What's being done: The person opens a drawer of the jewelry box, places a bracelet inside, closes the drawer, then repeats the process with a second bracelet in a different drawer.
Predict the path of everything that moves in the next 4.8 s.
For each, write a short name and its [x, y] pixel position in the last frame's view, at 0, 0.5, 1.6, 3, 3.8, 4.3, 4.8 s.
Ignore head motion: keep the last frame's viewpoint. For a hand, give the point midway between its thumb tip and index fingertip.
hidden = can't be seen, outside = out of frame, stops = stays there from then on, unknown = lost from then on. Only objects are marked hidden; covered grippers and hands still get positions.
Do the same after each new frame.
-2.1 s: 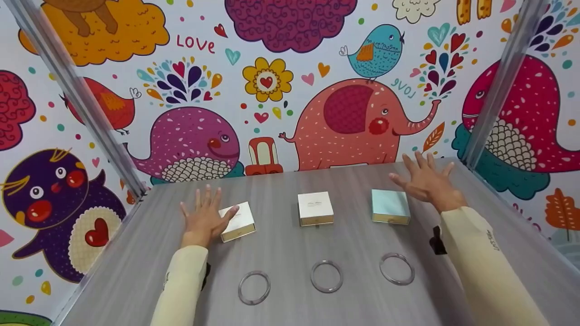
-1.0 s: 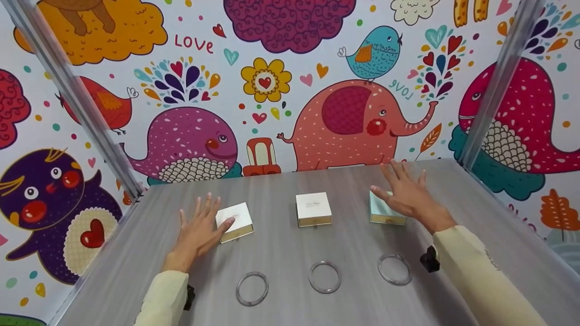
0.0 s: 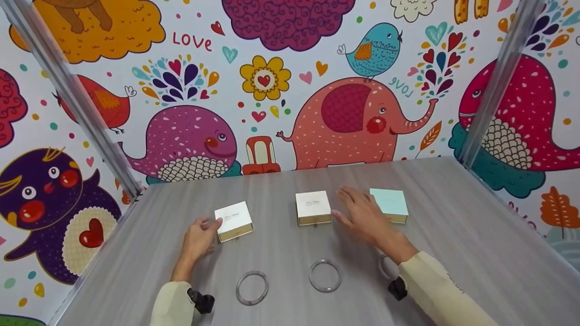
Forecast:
left hand: [214, 223] [217, 228] [220, 230] stops
right hand: [334, 207] [304, 225] [255, 244] [237, 241] stops

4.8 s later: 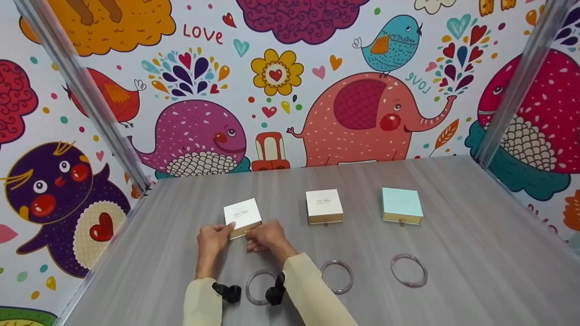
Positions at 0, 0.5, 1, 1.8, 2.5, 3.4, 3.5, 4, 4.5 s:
right hand: [247, 241] [248, 243] [248, 245] [248, 248] [248, 252] [248, 258] [248, 258] [248, 261] [249, 263]

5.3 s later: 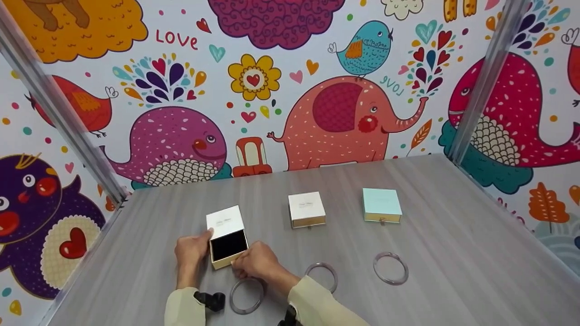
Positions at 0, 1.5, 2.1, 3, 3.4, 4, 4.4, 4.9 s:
translucent purple bangle bracelet: [246, 295] [246, 295] [246, 295] [248, 297] [247, 299] [247, 296] [246, 292] [243, 282]
right hand: [232, 271] [246, 285] [253, 290] [263, 293] [264, 291] [263, 289] [261, 286] [259, 273]

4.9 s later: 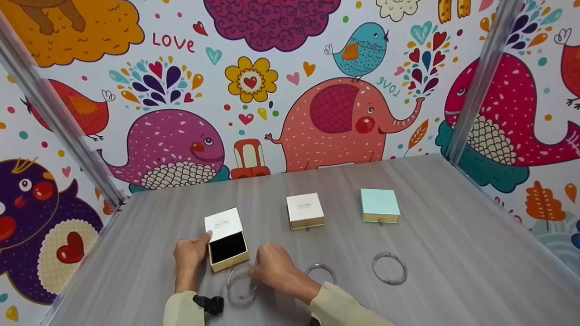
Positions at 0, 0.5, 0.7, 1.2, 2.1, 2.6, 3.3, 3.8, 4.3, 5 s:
translucent purple bangle bracelet: [242, 284] [241, 274] [240, 269] [237, 255] [232, 247] [228, 247] stops
right hand: [258, 275] [258, 265] [254, 263] [253, 250] [245, 241] [240, 242] stops

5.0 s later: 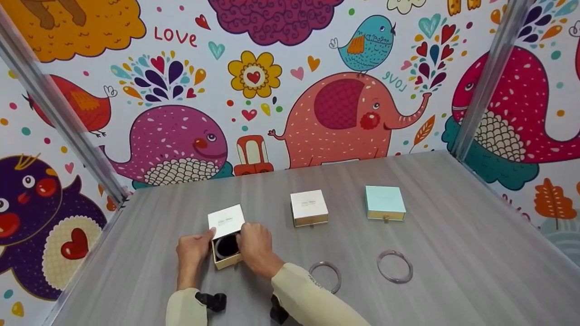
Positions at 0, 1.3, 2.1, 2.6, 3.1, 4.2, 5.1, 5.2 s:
right hand: [241, 241] [228, 269] [231, 275] [231, 271] [231, 271] [231, 272] [231, 267] [231, 266]

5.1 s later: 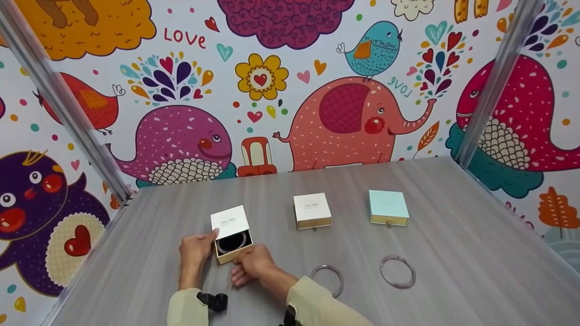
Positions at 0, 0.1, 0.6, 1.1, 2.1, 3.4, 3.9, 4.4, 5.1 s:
right hand: [233, 268] [233, 267] [233, 264] [234, 263] [235, 259] [234, 252] stops

